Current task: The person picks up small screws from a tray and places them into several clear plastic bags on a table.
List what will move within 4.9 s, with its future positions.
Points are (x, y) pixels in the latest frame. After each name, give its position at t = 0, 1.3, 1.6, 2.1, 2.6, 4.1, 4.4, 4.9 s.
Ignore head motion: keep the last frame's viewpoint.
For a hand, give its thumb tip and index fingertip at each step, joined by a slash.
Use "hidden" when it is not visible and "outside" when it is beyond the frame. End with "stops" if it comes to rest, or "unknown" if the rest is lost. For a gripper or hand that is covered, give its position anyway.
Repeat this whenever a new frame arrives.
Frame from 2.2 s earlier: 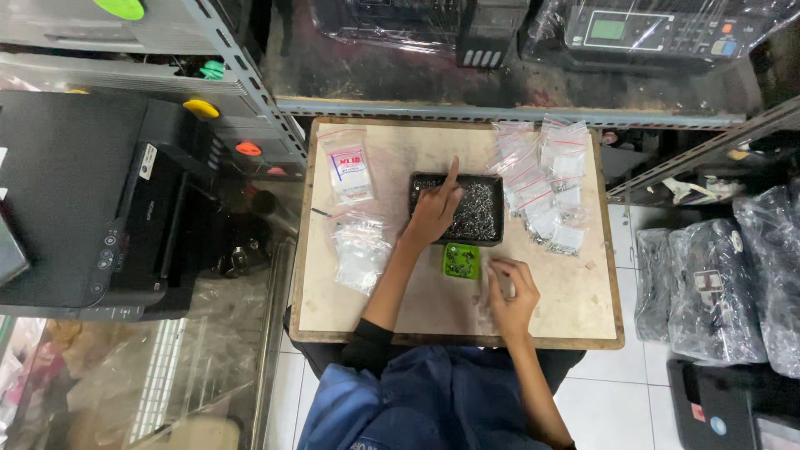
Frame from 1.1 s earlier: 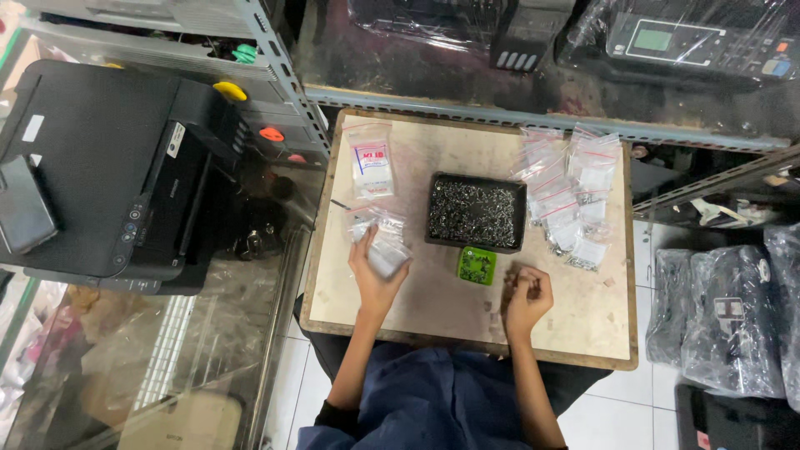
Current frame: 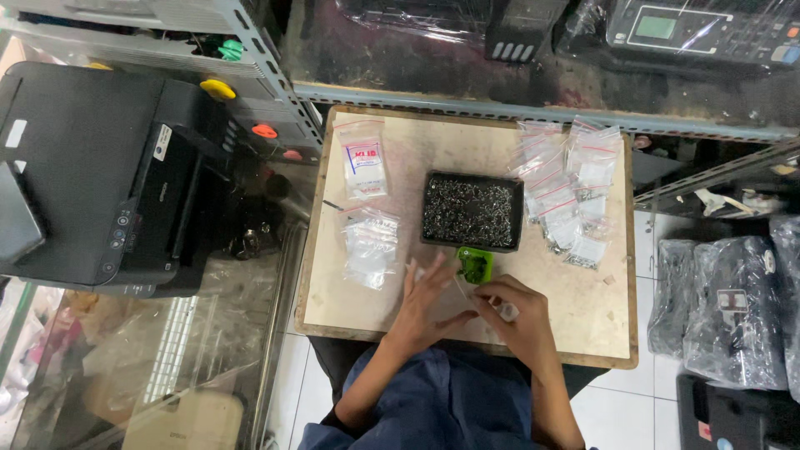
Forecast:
small green plastic cup: (474, 265) (474, 265) (474, 265) (474, 265) (474, 265) (474, 265) (474, 268) (489, 272)
small clear zip bag: (472, 296) (447, 270) (441, 273) (452, 299) (450, 311) (443, 302) (428, 299) (432, 292)
left hand: (471, 316)/(459, 267) (448, 291)/(442, 297) (444, 291)/(441, 303) (470, 312)/(467, 271) (478, 319)/(478, 276) (451, 298)/(445, 287) (449, 297)/(440, 271) (447, 288)/(441, 272)
right hand: (474, 299)/(472, 298) (458, 288)/(459, 286) (461, 288)/(454, 286) (463, 298)/(452, 303) (460, 305)/(460, 308) (461, 304)/(456, 289) (475, 300)/(496, 256) (477, 290)/(505, 254)

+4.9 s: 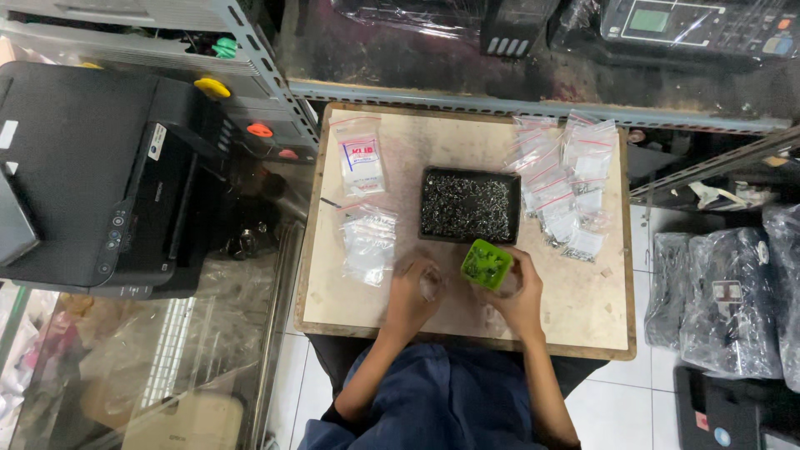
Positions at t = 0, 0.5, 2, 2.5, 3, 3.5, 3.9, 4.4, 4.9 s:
small clear zip bag: (430, 286) (456, 286) (452, 279) (463, 297) (491, 311) (502, 313) (502, 312) (602, 272) (600, 252)
left hand: (445, 282)/(439, 266) (458, 284)/(455, 265) (440, 250)/(440, 245) (448, 293)/(445, 291) (478, 318)/(482, 315) (493, 336)/(500, 337) (483, 327)/(484, 323) (452, 257)/(454, 243) (442, 268)/(449, 264)
right hand: (475, 284)/(503, 247) (485, 294)/(474, 255) (456, 292)/(471, 282) (484, 305)/(484, 305) (498, 322)/(503, 326) (488, 347)/(517, 351) (509, 331)/(534, 342) (622, 275)/(623, 288) (637, 269)/(644, 267)

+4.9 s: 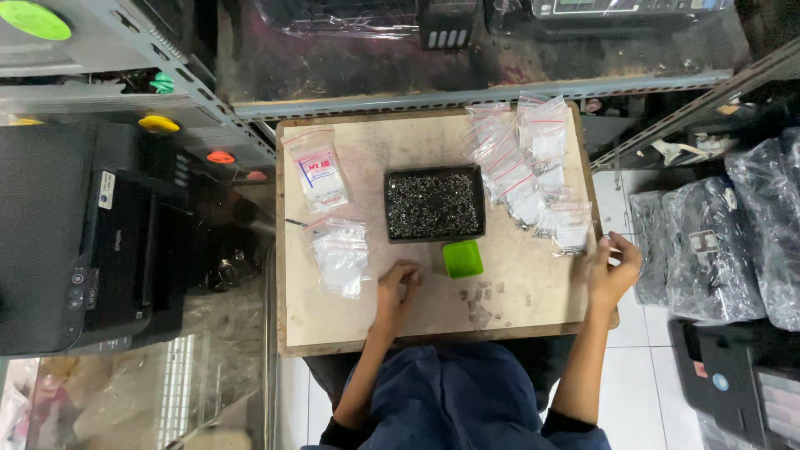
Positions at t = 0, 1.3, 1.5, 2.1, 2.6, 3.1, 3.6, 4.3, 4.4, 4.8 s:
small clear zip bag: (570, 228) (545, 221) (584, 195) (572, 190) (553, 152) (548, 130) (553, 152) stops
left hand: (415, 272)/(421, 266) (420, 273)/(424, 269) (420, 276)/(424, 269) (420, 277)/(424, 269) (421, 275)/(424, 267) (422, 274)/(423, 268) (442, 286)/(421, 262) (454, 285)/(433, 243) stops
right hand: (607, 239)/(614, 236) (540, 211)/(545, 215) (594, 198)/(599, 199) (567, 182)/(593, 176) (537, 157)/(588, 121) (540, 144)/(574, 131) (521, 175)/(527, 168) (393, 241)/(395, 221) (393, 242)/(396, 223) (397, 224)/(405, 225)

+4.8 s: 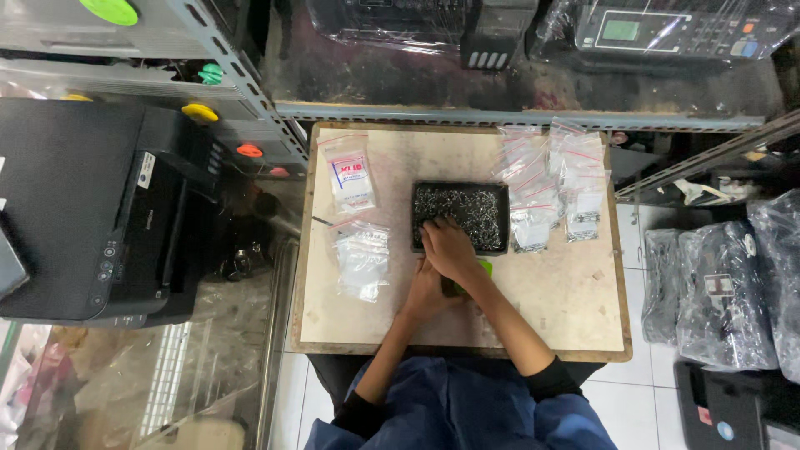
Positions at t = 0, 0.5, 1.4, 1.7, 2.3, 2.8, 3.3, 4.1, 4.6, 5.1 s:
handful of small screws: hidden (460, 212) (473, 215) (480, 221) (487, 233) (489, 267) (506, 270) (497, 277) stops
right hand: (420, 232)/(426, 233) (450, 204)/(456, 224) (473, 201)/(471, 192) (493, 213)/(479, 201) (486, 215)/(473, 222) (482, 251)/(472, 256) (483, 258)/(479, 270) (485, 259)/(473, 265) (484, 260)/(470, 264) (489, 252)/(475, 265)

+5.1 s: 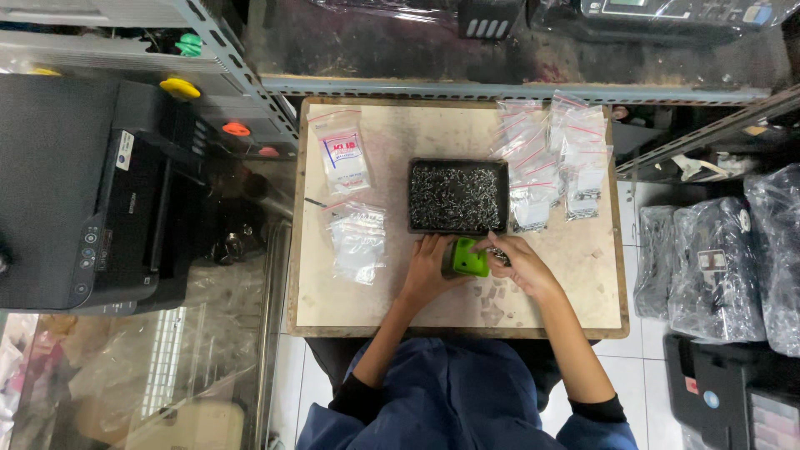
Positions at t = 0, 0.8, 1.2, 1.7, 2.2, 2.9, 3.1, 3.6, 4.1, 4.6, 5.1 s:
right hand: (490, 233)/(475, 246) (489, 240)/(490, 259) (486, 237)/(486, 253) (484, 239)/(484, 256) (487, 235)/(485, 252) (493, 242)/(484, 249) (488, 245)/(482, 254) (485, 242)/(485, 260) (486, 246)/(473, 247) (493, 232)/(488, 248) (494, 243)/(483, 244)

